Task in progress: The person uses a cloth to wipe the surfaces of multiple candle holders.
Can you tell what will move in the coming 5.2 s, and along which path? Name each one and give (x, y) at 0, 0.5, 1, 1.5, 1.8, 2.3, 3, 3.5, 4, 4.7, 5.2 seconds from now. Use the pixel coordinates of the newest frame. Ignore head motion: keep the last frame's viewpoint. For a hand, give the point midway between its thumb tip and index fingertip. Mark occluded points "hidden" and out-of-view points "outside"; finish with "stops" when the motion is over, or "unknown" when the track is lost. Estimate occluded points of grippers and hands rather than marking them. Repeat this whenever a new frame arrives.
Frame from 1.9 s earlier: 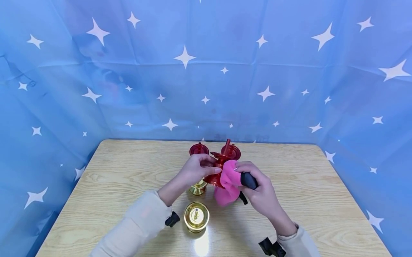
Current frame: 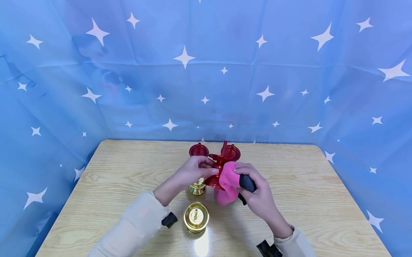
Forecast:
red candle holder: (218, 170) (218, 171) (223, 171) (217, 175) (217, 176) (220, 179) (187, 147) (170, 153) (168, 156) stops
pink cloth with black trim: (230, 183) (229, 187) (229, 189) (229, 191) (229, 191) (231, 194) (242, 189) (246, 193) (246, 194) (246, 194) (258, 184)
left hand: (223, 169) (222, 169) (224, 169) (225, 173) (222, 166) (222, 163) (183, 140) (167, 148) (165, 152) stops
right hand: (241, 180) (241, 179) (243, 181) (242, 184) (242, 183) (244, 184) (265, 176) (272, 182) (273, 184) (273, 183) (285, 167)

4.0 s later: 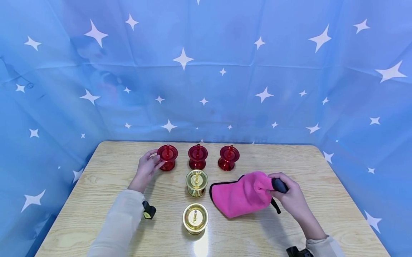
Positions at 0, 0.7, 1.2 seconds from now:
pink cloth with black trim: (245, 195) (246, 194) (257, 184)
right hand: (272, 185) (272, 184) (284, 168)

